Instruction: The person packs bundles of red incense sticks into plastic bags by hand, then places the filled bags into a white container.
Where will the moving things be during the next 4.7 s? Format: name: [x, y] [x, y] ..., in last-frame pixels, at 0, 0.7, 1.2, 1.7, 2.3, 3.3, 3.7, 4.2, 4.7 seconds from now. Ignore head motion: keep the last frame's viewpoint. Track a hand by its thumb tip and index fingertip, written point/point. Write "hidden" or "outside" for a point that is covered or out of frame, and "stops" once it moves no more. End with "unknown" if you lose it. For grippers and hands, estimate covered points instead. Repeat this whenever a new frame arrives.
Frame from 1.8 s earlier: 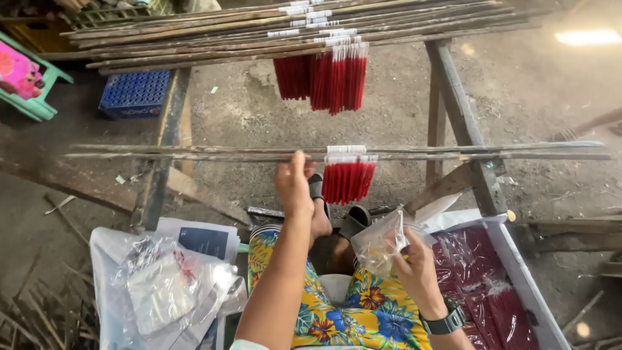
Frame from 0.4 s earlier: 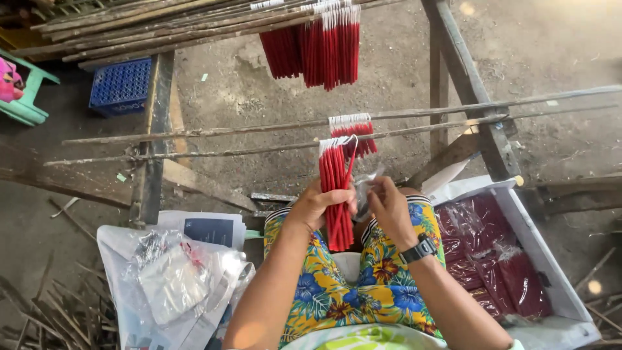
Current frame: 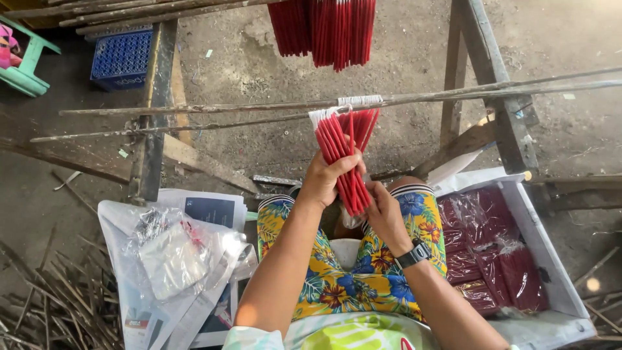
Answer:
clear plastic bag: [354, 212] [364, 214] [357, 193] [340, 201] [340, 183] [353, 164] [364, 167] [363, 173] [369, 175]
bundle of red incense sticks: [340, 161] [340, 154] [343, 151] [338, 150] [344, 151] [362, 143] [365, 140] [367, 140] [371, 143]
bundle of red incense sticks: [363, 122] [363, 122] [363, 122] [363, 122] [363, 122] [317, 150] [325, 134] [324, 136] [330, 139]
long wooden rod: [342, 102] [342, 102] [342, 102] [342, 102] [342, 102] [309, 98] [284, 91] [288, 99] [288, 105]
left hand: [359, 159]/[354, 143] [360, 170]/[354, 159] [338, 181]/[339, 179] [335, 190]/[334, 187] [319, 136]/[314, 115] [336, 154]/[335, 148] [347, 127]/[335, 126] [342, 128]/[329, 122] [354, 131]/[339, 127]
right hand: [365, 193]/[358, 191] [369, 178]/[365, 178] [371, 173]/[374, 164] [360, 190]/[362, 183] [354, 186]/[353, 184] [362, 176]/[360, 173] [362, 188]/[362, 188] [357, 196]/[350, 185] [358, 197]/[352, 188]

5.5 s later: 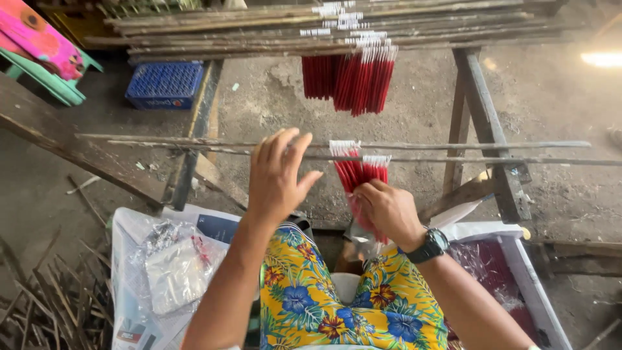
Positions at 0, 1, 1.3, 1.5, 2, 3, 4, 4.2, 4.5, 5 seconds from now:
clear plastic bag: [365, 226] outside outside outside outside outside outside outside stops
bundle of red incense sticks: [374, 177] outside hidden hidden hidden hidden outside outside stops
bundle of red incense sticks: [350, 173] outside hidden hidden hidden hidden outside stops
long wooden rod: [364, 158] outside outside outside outside outside outside outside outside outside
long wooden rod: [332, 145] outside outside outside outside hidden outside stops
left hand: [320, 172]/[309, 137] outside outside outside outside outside outside outside outside outside
right hand: [359, 195]/[358, 194] outside outside outside outside outside [376, 349]/[368, 324] [376, 346]/[373, 325] [377, 347]/[376, 328] outside/[373, 332]

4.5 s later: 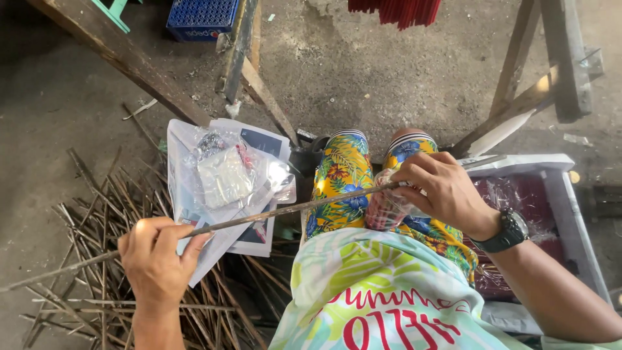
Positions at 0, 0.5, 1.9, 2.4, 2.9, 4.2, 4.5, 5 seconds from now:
clear plastic bag: [386, 204] [388, 204] [397, 198] [406, 195] [421, 191] [594, 209] [525, 231] [488, 218]
bundle of red incense sticks: [386, 206] [388, 206] [393, 201] [406, 193] [418, 192] [575, 213] [513, 232] [479, 219]
bundle of red incense sticks: [382, 206] [384, 206] [389, 201] [402, 193] [413, 192] [569, 210] [510, 228] [475, 216]
long wooden rod: [253, 218] [221, 236] outside hidden hidden hidden hidden hidden
left hand: [211, 235]/[189, 230] [179, 239]/[162, 253] [74, 254]/[74, 259] [402, 212]/[395, 209] [394, 208]/[383, 207] [370, 168]/[362, 163] [382, 175]/[373, 171] [386, 168]/[376, 164]
right hand: [395, 192]/[396, 181] [393, 194]/[393, 184] [419, 191]/[412, 160] [419, 209]/[402, 171] [464, 173]/[452, 142] [590, 211]/[587, 204] [534, 229]/[532, 229] [473, 225]/[492, 213]

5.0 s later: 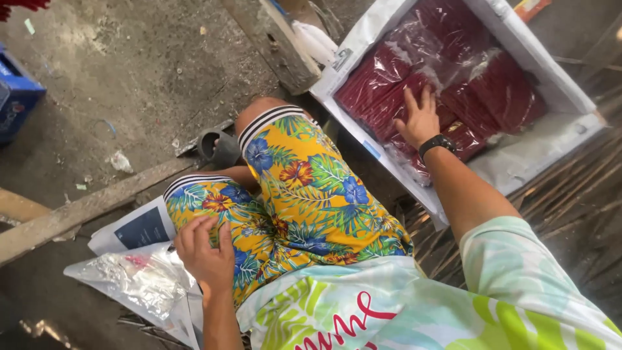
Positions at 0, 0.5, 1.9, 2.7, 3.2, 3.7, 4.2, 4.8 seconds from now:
clear plastic bag: hidden hidden hidden hidden [127, 307] [129, 314] [138, 319] [105, 346]
bundle of red incense sticks: hidden hidden outside [155, 154] [136, 141] [115, 126] stops
bundle of red incense sticks: hidden hidden hidden [12, 326] [61, 208] [95, 125] stops
long wooden rod: hidden hidden outside [19, 205] [59, 136] [84, 91] stops
long wooden rod: hidden hidden outside [38, 170] [63, 106] [81, 63] stops
left hand: [225, 223]/[216, 219] [222, 217]/[214, 216] outside [1, 245]/outside [147, 294]/[147, 301] [152, 310]/[156, 316] [120, 349]/[139, 349] outside
right hand: [397, 122]/[409, 89] [389, 119]/[400, 88] [377, 119]/[406, 101] [23, 185]/outside unknown

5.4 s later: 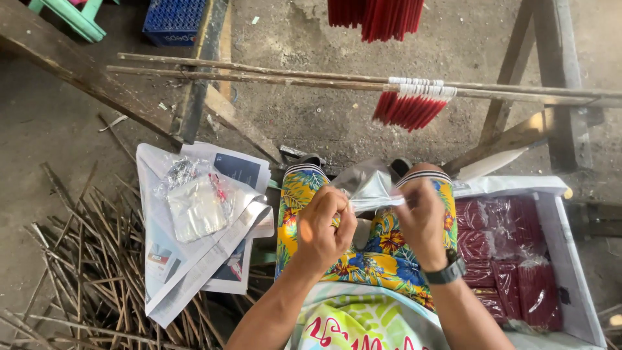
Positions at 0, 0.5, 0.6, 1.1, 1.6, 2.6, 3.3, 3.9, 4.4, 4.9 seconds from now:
clear plastic bag: [367, 189] [386, 200] [383, 196] [376, 201] [383, 203] [368, 206] [375, 204] [372, 180] [368, 150] [383, 137]
bundle of red incense sticks: [420, 107] [419, 122] [420, 110] [409, 118] [387, 138] [383, 139] [378, 134] [377, 125] [381, 121] [386, 118]
long wooden rod: [374, 87] [374, 87] [382, 86] [366, 90] [378, 91] [366, 76] stops
left hand: [348, 201]/[343, 219] [401, 106]/[394, 100] [408, 98]/[400, 95] [428, 96]/[423, 75] [409, 147]/[406, 134] [401, 146]/[397, 134] [373, 149]/[383, 152] [348, 145]/[350, 146] [361, 128]/[362, 129] [385, 94]/[386, 61]
right hand: [396, 190]/[402, 198] [412, 196]/[409, 189] [409, 199]/[406, 193] [400, 200]/[398, 198] [407, 189]/[403, 190] [385, 185]/[384, 191] [390, 168]/[387, 173] [389, 155]/[389, 159] [389, 132]/[400, 133] [383, 151]/[381, 147]

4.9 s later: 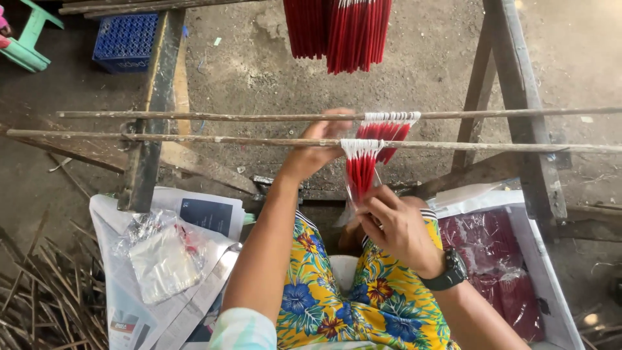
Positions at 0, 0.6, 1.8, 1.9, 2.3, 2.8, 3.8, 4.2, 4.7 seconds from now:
clear plastic bag: [360, 199] [370, 204] [371, 205] [372, 205] [372, 205] [372, 208] [364, 215] [366, 203] [365, 200]
bundle of red incense sticks: [361, 169] [374, 173] [375, 170] [373, 171] [376, 166] [377, 170] [380, 173] [375, 170] [370, 168]
bundle of red incense sticks: [387, 130] [344, 152] [330, 178] [328, 168] [333, 160] [331, 162] [346, 170] [344, 168] [339, 162]
long wooden rod: [342, 117] [339, 124] [335, 120] [332, 114] [324, 114] [310, 119] [325, 139] stops
left hand: [357, 151]/[355, 117] [371, 153]/[370, 144] [347, 167]/[342, 152] [343, 154]/[341, 148] [346, 149]/[329, 132] [341, 150]/[319, 133] [382, 143]/[388, 145] [344, 205]/[333, 195] [365, 214]/[358, 211]
right hand: [361, 215]/[359, 210] [376, 222]/[378, 220] [375, 224]/[367, 218] [373, 226]/[365, 221] [363, 228]/[358, 217] [361, 232]/[353, 219] [371, 218]/[362, 217] [365, 208]/[361, 210] [388, 170]/[386, 151]

